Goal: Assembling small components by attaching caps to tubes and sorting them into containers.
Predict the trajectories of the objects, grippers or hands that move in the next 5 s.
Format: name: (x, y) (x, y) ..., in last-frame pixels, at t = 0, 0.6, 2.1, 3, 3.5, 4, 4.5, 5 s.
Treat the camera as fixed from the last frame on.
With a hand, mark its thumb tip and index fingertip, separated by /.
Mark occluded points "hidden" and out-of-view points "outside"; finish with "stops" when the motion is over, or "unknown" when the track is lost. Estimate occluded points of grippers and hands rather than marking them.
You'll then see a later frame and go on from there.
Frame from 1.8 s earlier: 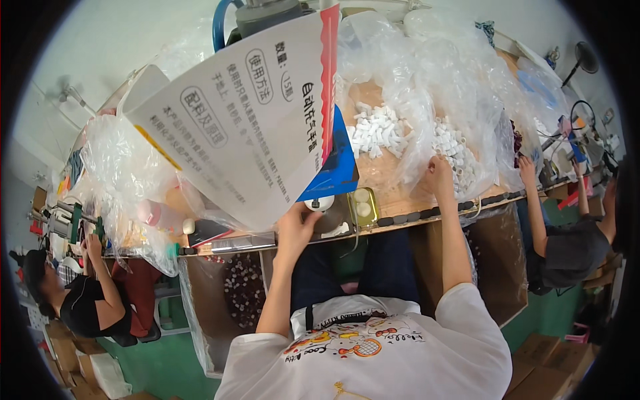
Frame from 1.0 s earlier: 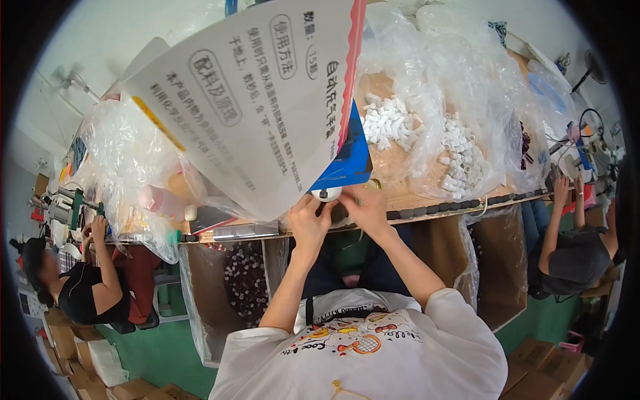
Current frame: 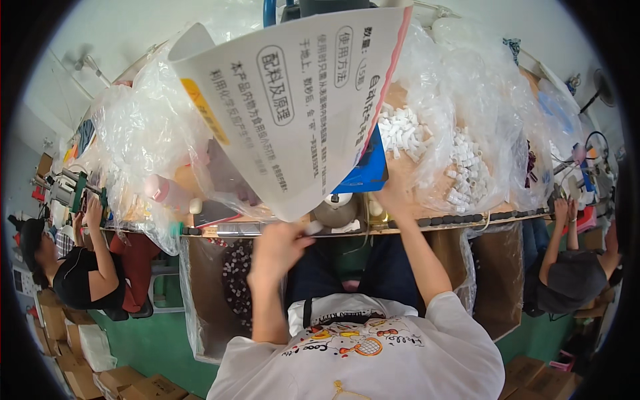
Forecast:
left hand: (309, 239)/(302, 229) (268, 190)/(265, 187) (333, 209)/(328, 198) (260, 225)/(250, 216) (275, 196)/(268, 186) (337, 211)/(328, 202) (337, 204)/(323, 199) (337, 210)/(322, 199)
right hand: (364, 176)/(365, 167) (338, 206)/(338, 201) (348, 202)/(342, 192) (339, 198)/(339, 193) (398, 188)/(398, 179) (440, 184)/(440, 180) (362, 199)/(361, 191) (353, 197)/(350, 191)

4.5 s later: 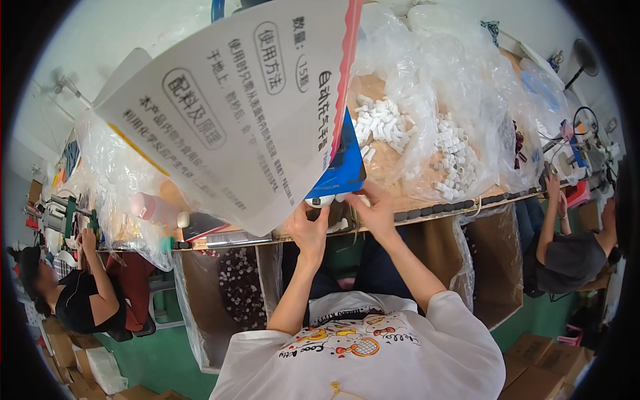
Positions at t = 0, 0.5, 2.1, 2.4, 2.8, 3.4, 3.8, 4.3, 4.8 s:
dark purple tube: hidden hidden hidden (280, 220) (289, 213) (308, 210) (308, 216) (314, 216) (314, 215)
left hand: (324, 204)/(310, 200) (325, 210)/(309, 200) (281, 213)/(277, 200) (294, 214)/(284, 198) (304, 203)/(295, 194) (322, 208)/(314, 200) (324, 209)/(316, 202) (325, 207)/(317, 200) (320, 211)/(319, 203)
right hand: (349, 198)/(347, 189) (340, 196)/(337, 190) (362, 160)/(363, 154) (324, 207)/(320, 199) (324, 207)/(319, 198) (422, 173)/(424, 171) (410, 182)/(411, 176) (363, 196)/(361, 192) (328, 204)/(323, 200)

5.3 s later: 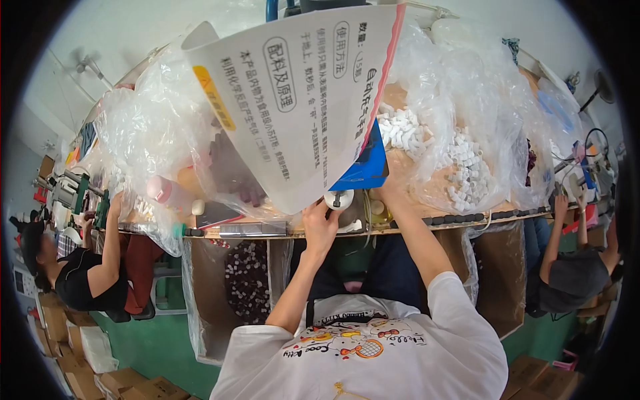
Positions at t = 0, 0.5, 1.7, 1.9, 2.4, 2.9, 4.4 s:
dark purple tube: hidden hidden hidden (308, 207) (328, 214) (324, 208) (321, 216)
left hand: (340, 210)/(335, 197) (258, 245)/(249, 230) (306, 212)/(301, 201) (322, 207)/(314, 196) (346, 209)/(334, 208) (345, 208)/(330, 201) (333, 210)/(324, 201)
right hand: (359, 158)/(364, 153) (379, 187)/(378, 185) (336, 209)/(341, 208) (348, 206)/(349, 203) (422, 186)/(419, 180) (420, 194)/(419, 191) (397, 169)/(393, 160)

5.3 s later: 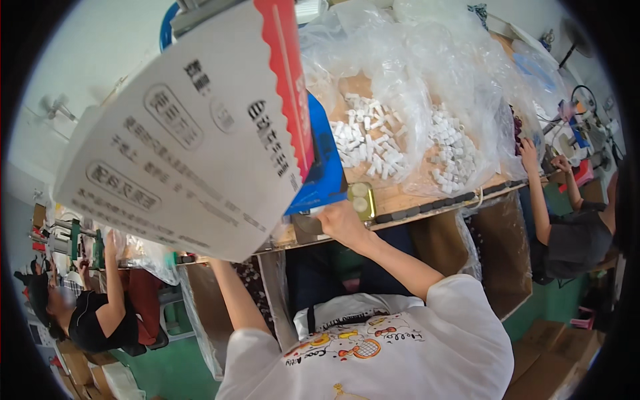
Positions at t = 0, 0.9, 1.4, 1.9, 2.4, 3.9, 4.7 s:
small white plastic cap: hidden hidden (373, 201) (367, 208) (365, 214) hidden hidden
left hand: (228, 214)/(221, 208) (280, 225)/(268, 215) (304, 208)/(299, 202) (305, 205)/(306, 205) (324, 217)/(319, 206) (319, 213)/(314, 206) (324, 213)/(316, 205)
right hand: (318, 214)/(314, 207) (384, 198)/(384, 195) (377, 203)/(379, 199) (373, 211)/(374, 207) (371, 217)/(372, 212) (327, 205)/(324, 195) (377, 164)/(376, 152)

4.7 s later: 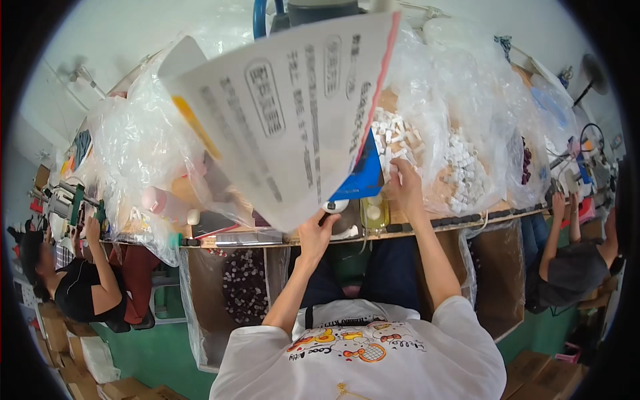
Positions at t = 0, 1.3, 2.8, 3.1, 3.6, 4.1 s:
dark purple tube: hidden (316, 219) (293, 242) hidden hidden hidden
left hand: (337, 214)/(330, 205) (331, 216)/(324, 205) (299, 244)/(293, 230) (258, 217)/(253, 210) (317, 229)/(313, 212) (329, 211)/(319, 201)
right hand: (392, 174)/(392, 163) (438, 182)/(441, 175) (361, 197)/(360, 191) (333, 215)/(328, 207) (388, 196)/(389, 188) (423, 199)/(423, 196)

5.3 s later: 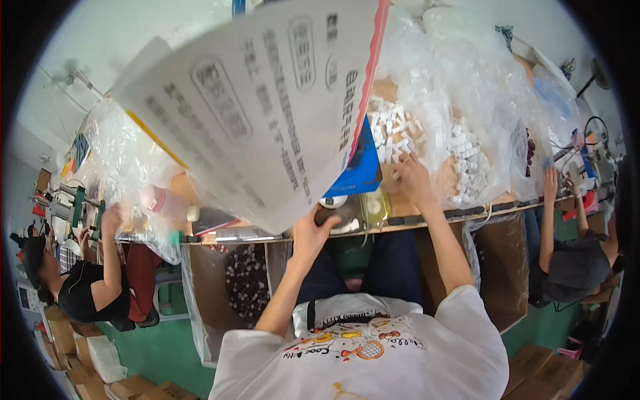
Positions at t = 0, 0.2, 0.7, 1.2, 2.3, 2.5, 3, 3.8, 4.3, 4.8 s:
dark purple tube: hidden hidden hidden hidden hidden hidden hidden hidden (286, 227) (317, 216)
small white plastic tube: (396, 174) (402, 171) (329, 205) hidden hidden hidden hidden hidden hidden hidden
left hand: (337, 216)/(325, 203) (332, 210)/(323, 197) (263, 221)/(254, 208) (286, 210)/(281, 201) (332, 212)/(325, 201) (332, 210)/(331, 200) (334, 213)/(326, 198) (289, 215)/(281, 209) (302, 221)/(291, 208) (333, 212)/(326, 206)
right hand: (401, 171)/(396, 165) (392, 175)/(392, 165) (337, 202)/(334, 197) (418, 185)/(421, 184) (362, 196)/(363, 187) (341, 204)/(331, 196) (374, 162)/(372, 156) (332, 209)/(332, 197) (333, 205)/(333, 198) (464, 190)/(464, 184)

